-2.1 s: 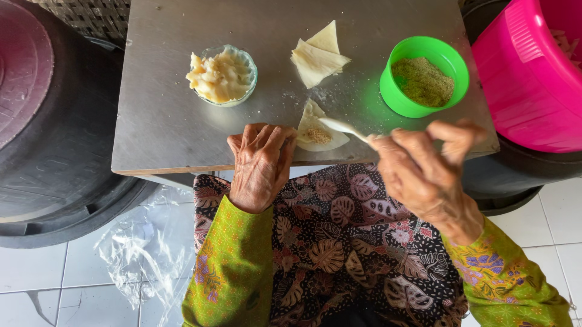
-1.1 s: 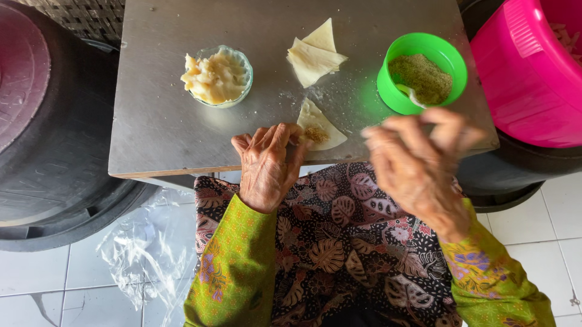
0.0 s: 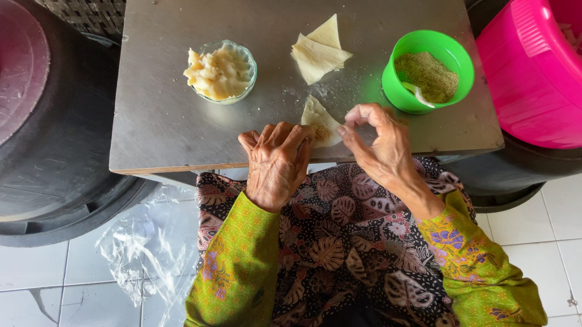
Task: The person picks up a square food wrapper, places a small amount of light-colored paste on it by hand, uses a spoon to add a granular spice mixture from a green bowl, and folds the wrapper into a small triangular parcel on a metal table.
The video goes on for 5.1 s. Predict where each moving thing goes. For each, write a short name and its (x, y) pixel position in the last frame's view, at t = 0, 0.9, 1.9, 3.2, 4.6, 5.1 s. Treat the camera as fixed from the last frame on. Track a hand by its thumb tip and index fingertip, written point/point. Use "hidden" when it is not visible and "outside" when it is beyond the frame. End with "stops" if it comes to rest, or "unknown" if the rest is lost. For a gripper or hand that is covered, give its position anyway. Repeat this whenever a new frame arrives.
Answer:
thin triangular pastry wrapper: (319, 125) (313, 120) (311, 117) (311, 113) (309, 110) (309, 108)
left hand: (309, 140)/(310, 135) (304, 143)/(312, 115) (308, 137)/(306, 128) (304, 130)/(306, 122) (303, 127)/(305, 114) (299, 129)/(302, 120)
right hand: (343, 128)/(351, 118) (328, 143)/(323, 118) (322, 152)/(320, 135) (328, 139)/(319, 127) (325, 128)/(317, 115) (319, 130)/(320, 117)

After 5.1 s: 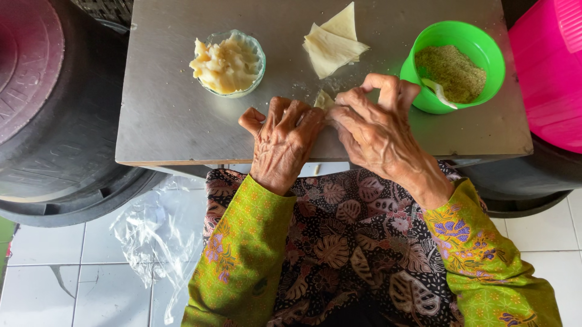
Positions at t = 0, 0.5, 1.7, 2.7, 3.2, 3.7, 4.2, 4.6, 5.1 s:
thin triangular pastry wrapper: (324, 104) (323, 105) (319, 101) (323, 98) (343, 115) (382, 149) (413, 160) (424, 170) (403, 173)
left hand: (312, 126)/(316, 116) (315, 124)/(319, 113) (310, 120)/(317, 106) (324, 111)/(309, 81) (333, 126)/(323, 105) (345, 128)/(340, 100) (361, 146)/(349, 112) (375, 165)/(370, 132) (388, 175)/(388, 151)
right hand: (333, 127)/(335, 114) (340, 121)/(334, 109) (336, 117)/(334, 104) (385, 127)/(360, 107) (367, 144)/(360, 126) (381, 159)/(383, 142) (395, 167)/(423, 146) (402, 170)/(431, 159) (393, 183)/(398, 169)

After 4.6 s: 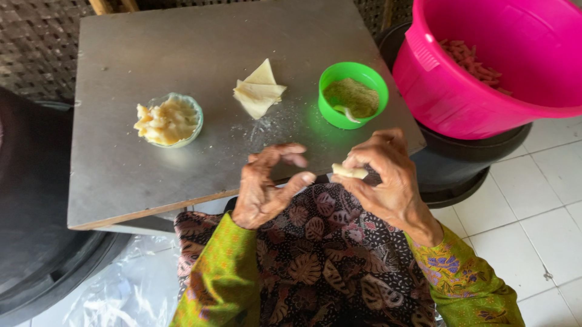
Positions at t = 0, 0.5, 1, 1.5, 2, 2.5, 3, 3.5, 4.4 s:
thin triangular pastry wrapper: (349, 172) (337, 179) (331, 181) (337, 179) (337, 184) (333, 180) (430, 117) hidden hidden
thin triangular pastry wrapper: hidden hidden hidden hidden hidden hidden (261, 94) (253, 95) (267, 105)
left hand: (313, 176)/(305, 150) (325, 182)/(321, 163) (330, 187)/(326, 168) (330, 185)/(324, 163) (330, 193)/(325, 168) (330, 199)/(326, 168) (324, 191)/(318, 165) (310, 181)/(303, 167) (260, 117)/(264, 113)
right hand: (334, 176)/(350, 162) (332, 189)/(333, 176) (338, 186)/(335, 179) (350, 181)/(338, 169) (345, 191)/(339, 176) (340, 185)/(338, 168) (431, 128)/(440, 122) (277, 104)/(267, 97) (276, 114)/(273, 106)

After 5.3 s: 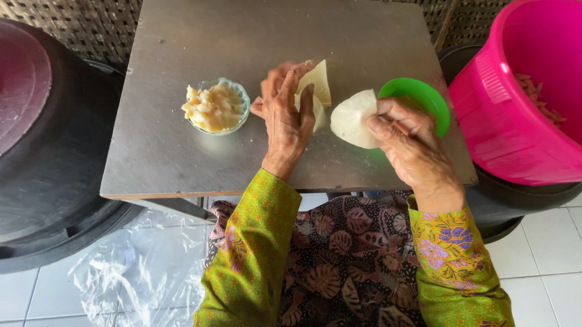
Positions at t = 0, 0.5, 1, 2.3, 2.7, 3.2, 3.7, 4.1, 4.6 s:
thin triangular pastry wrapper: (356, 120) (334, 163) (295, 164) (312, 173) (317, 162) (298, 160) (310, 151) (308, 164) (308, 164)
pale triangular pastry sheet: (315, 111) (306, 116) (300, 113) (315, 86) stops
left hand: (308, 89)/(309, 64) (323, 164)/(323, 149) (281, 155)/(273, 139) (301, 164)/(300, 151) (305, 166)/(302, 155) (291, 154)/(278, 134) (298, 152)/(283, 127) (286, 168)/(289, 162) (265, 150)/(242, 135)
right hand: (373, 121)/(365, 114) (339, 157)/(333, 144) (322, 134)/(313, 122) (325, 142)/(312, 122) (325, 140)/(322, 106) (320, 174)/(319, 152) (340, 159)/(332, 152) (341, 179)/(335, 162) (273, 130)/(256, 116)

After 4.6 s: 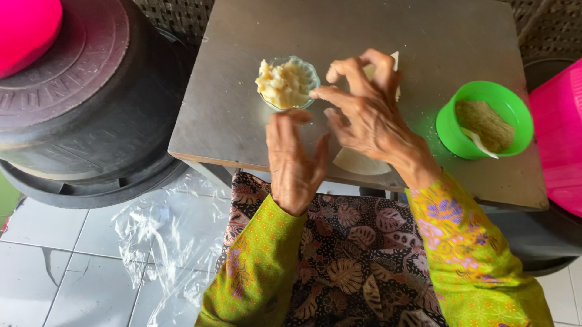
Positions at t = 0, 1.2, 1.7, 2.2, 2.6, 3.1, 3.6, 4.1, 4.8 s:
thin triangular pastry wrapper: (359, 162) (359, 162) (359, 162) (365, 148) (369, 152) (364, 152) (363, 150) (366, 152) (368, 152)
left hand: (325, 131)/(309, 111) (298, 130)/(252, 92) (330, 149)/(334, 134) (358, 172)/(358, 155) (359, 172)/(359, 155) (358, 174)/(356, 155) (358, 174)/(357, 160) (359, 176)/(354, 163) (358, 175)/(352, 164)
right hand: (334, 114)/(321, 96) (299, 121)/(293, 103) (375, 126)/(370, 110) (386, 147)/(372, 122) (393, 144)/(378, 125) (385, 159)/(369, 140) (378, 160)/(364, 148) (388, 161)/(373, 147) (392, 164)/(383, 152)

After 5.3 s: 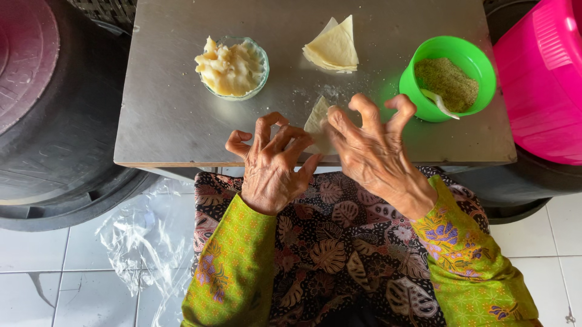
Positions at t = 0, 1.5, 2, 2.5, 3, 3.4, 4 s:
white plastic spoon: (438, 103) (461, 91) (463, 99) (358, 119) (351, 133) (381, 122) (446, 62)
thin triangular pastry wrapper: (319, 125) (329, 129) stops
left hand: (318, 159)/(312, 144) (316, 157)/(298, 129) (314, 153)/(308, 129) (311, 151)/(306, 139) (308, 146)/(307, 130) (307, 146)/(306, 129) (319, 140)/(315, 118)
right hand: (338, 131)/(334, 127) (513, 80)/(498, 82) (522, 90)/(507, 92) (396, 111)/(383, 112) (374, 139)/(370, 130) (409, 134)/(407, 124) (363, 146)/(369, 132)

